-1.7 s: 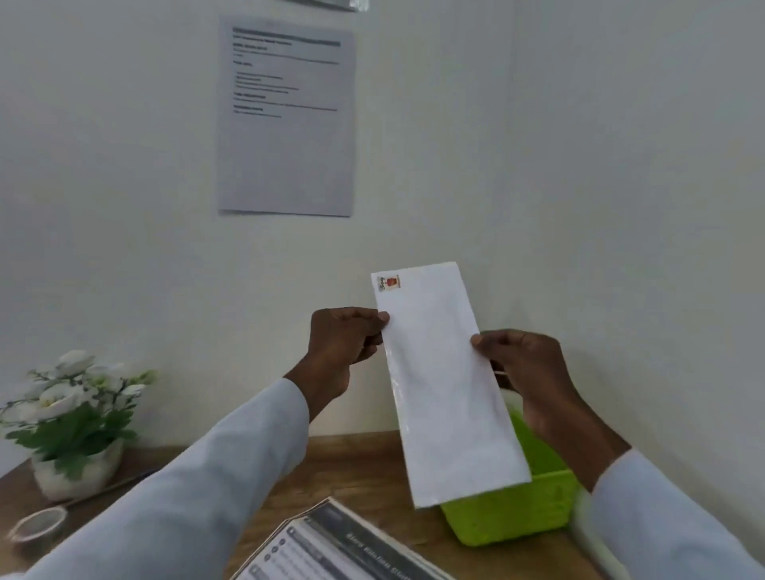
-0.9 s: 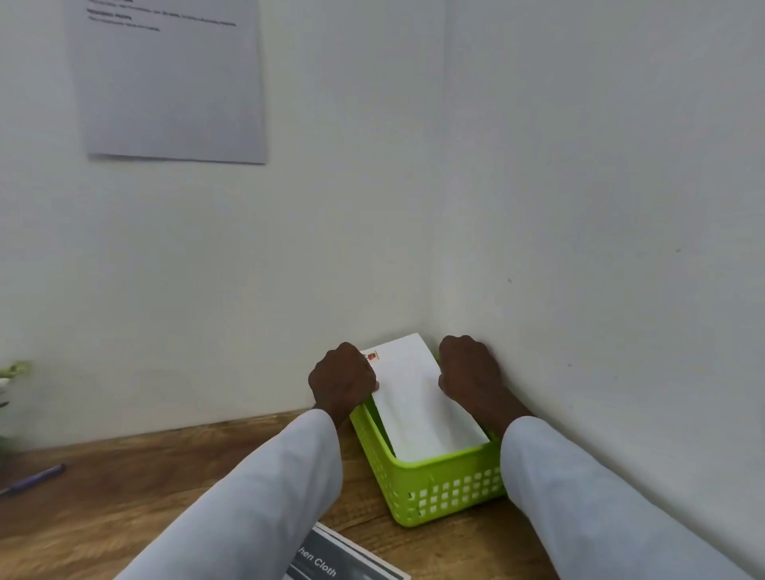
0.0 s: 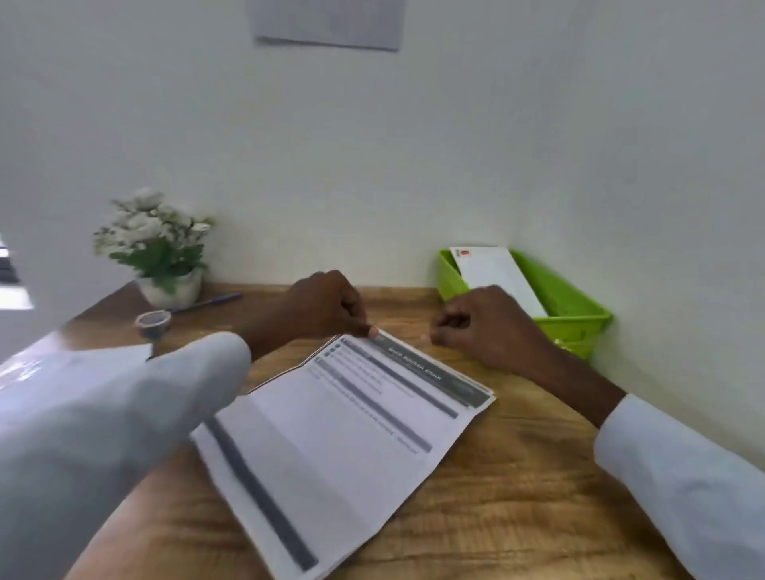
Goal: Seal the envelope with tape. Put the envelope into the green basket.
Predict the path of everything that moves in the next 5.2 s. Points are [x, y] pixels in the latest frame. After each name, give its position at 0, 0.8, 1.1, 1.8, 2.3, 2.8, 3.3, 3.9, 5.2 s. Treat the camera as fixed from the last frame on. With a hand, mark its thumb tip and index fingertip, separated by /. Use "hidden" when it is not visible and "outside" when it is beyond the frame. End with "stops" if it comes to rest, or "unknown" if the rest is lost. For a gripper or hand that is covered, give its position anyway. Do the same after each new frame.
printed paper titled Store Kitchen Cloth: [335, 442] [324, 425] [327, 410] [349, 405] [342, 397] [352, 399] [350, 408] [355, 398] [356, 343]
left hand: [376, 331]/[360, 327] [309, 365]/[288, 343] [285, 357]/[268, 338] [294, 345]/[278, 348] [290, 325]/[275, 333] [286, 328]/[273, 317] [285, 336]/[277, 321] [282, 327]/[268, 332] [267, 324]/[283, 325]
right hand: [425, 339]/[432, 336] [380, 385]/[359, 363] [378, 358]/[384, 331] [387, 342]/[396, 312] [405, 328]/[413, 302] [409, 328]/[422, 304] [407, 323]/[422, 315] [402, 323]/[401, 309] [413, 319]/[403, 312]

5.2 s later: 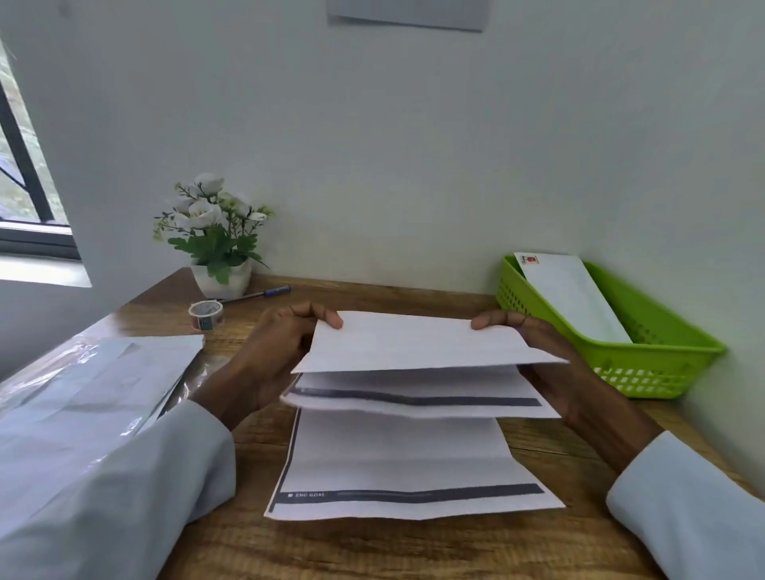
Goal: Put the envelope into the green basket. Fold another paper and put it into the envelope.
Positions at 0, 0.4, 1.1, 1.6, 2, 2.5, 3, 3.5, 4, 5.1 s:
printed paper titled Store Kitchen Cloth: [421, 356] [411, 366] [407, 345] [410, 347] [408, 368] [403, 376] [394, 367] [410, 337] [401, 389] [297, 409]
left hand: [323, 326]/[342, 330] [365, 351]/[367, 332] [361, 351]/[355, 314] [339, 338]/[349, 326] [357, 325]/[363, 338] [364, 361]/[361, 352] [392, 346]/[394, 339] [348, 308]/[342, 295] [391, 373]/[400, 350] [222, 312]/[225, 304]
right hand: [483, 333]/[474, 326] [478, 327]/[467, 309] [461, 343]/[452, 317] [477, 334]/[470, 320] [478, 346]/[472, 342] [470, 325]/[466, 321] [407, 347]/[403, 349] [480, 317]/[479, 311] [410, 383]/[403, 357] [223, 332]/[214, 326]

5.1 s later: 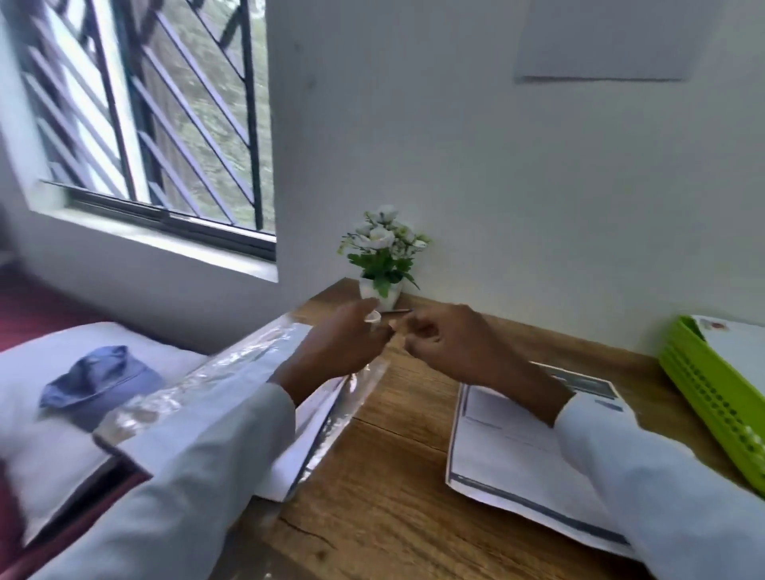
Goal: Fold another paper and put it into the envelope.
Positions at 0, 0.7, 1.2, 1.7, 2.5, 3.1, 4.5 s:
plain white envelope: [257, 380] [304, 408] [316, 381] [361, 345] [432, 356] [489, 345] [495, 345]
left hand: [401, 322]/[401, 316] [325, 341]/[285, 314] [322, 303]/[308, 323] [433, 278]/[409, 289] [543, 322]/[536, 309] [549, 417]/[542, 290] [534, 399]/[538, 288]
right hand: [402, 339]/[393, 332] [347, 362]/[356, 329] [355, 327]/[365, 306] [460, 298]/[473, 292] [562, 365]/[570, 343] [587, 346]/[575, 326] [616, 335]/[579, 321]

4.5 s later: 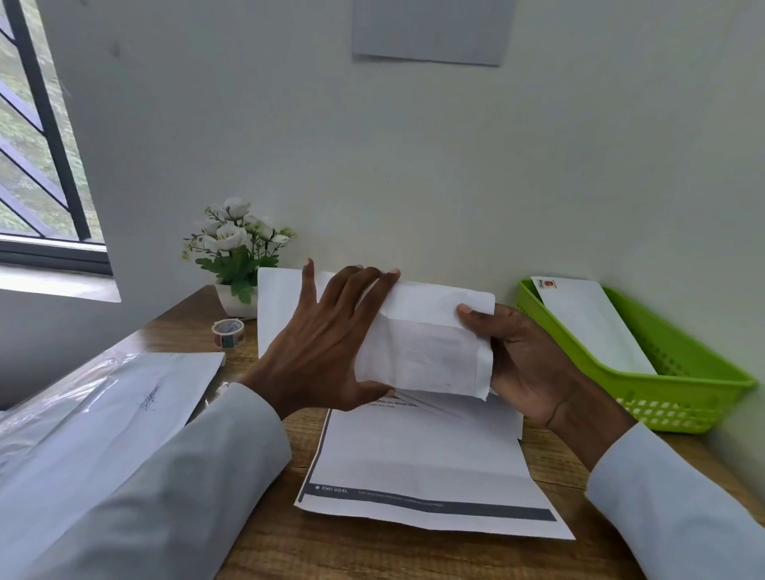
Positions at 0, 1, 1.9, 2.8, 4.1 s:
printed paper titled Store Kitchen Cloth: [472, 413] [443, 407] [469, 332] [474, 361] hidden
plain white envelope: [373, 332] [327, 333] [285, 298] [340, 318] [388, 342]
left hand: [397, 387]/[388, 273] [354, 390]/[346, 273] [316, 356]/[289, 245] [354, 376]/[363, 271] [403, 394]/[410, 288]
right hand: [457, 310]/[429, 301] [426, 404]/[429, 367] [483, 310]/[477, 301] [474, 373]/[464, 341] [468, 345]/[466, 352]

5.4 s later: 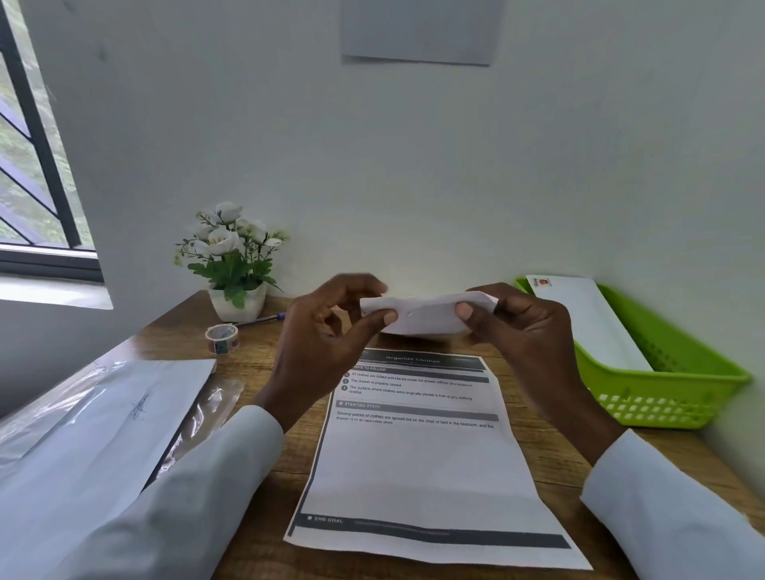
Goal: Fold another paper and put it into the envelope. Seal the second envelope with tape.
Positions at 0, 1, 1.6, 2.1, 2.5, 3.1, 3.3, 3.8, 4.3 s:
plain white envelope: [424, 315] [420, 313] [421, 324] [430, 281] [427, 358] [425, 364] [422, 358] [420, 396] [408, 397]
left hand: [394, 309]/[383, 287] [382, 303]/[385, 297] [404, 312]/[404, 310] [355, 264]/[350, 259] [349, 287]/[354, 296] [350, 341]/[345, 339] [340, 369]/[342, 365] [297, 385]/[295, 390] [203, 304]/[206, 301]
right hand: [462, 311]/[459, 302] [460, 304]/[459, 295] [443, 311]/[436, 303] [441, 205]/[441, 203] [351, 285]/[358, 289] [350, 287]/[353, 292] [346, 289]/[349, 295] [323, 353]/[329, 358] [252, 335]/[257, 333]

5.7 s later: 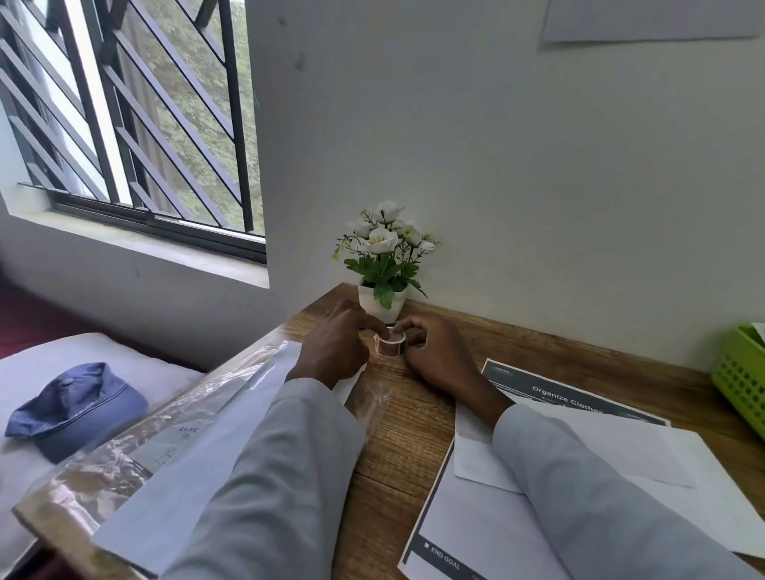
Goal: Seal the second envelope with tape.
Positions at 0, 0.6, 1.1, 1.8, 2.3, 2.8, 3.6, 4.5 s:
small roll of patterned tape: [390, 343] [386, 339] [381, 339] [380, 340] [381, 341] [380, 339] [373, 340] [392, 352]
small piece of tape: hidden hidden hidden hidden hidden [399, 340] [411, 327] [608, 447]
left hand: [358, 344]/[390, 328] [365, 347]/[387, 327] [365, 338]/[385, 325] [372, 338]/[386, 324] [372, 343]/[381, 329] [368, 341]/[376, 327] [366, 340]/[374, 326] [606, 434]/[608, 461]
right hand: [403, 350]/[394, 331] [404, 335]/[401, 330] [389, 350]/[390, 341] [395, 339]/[391, 345] [397, 342]/[395, 349] [404, 337]/[403, 341] [417, 327]/[415, 328] [647, 428]/[650, 422]

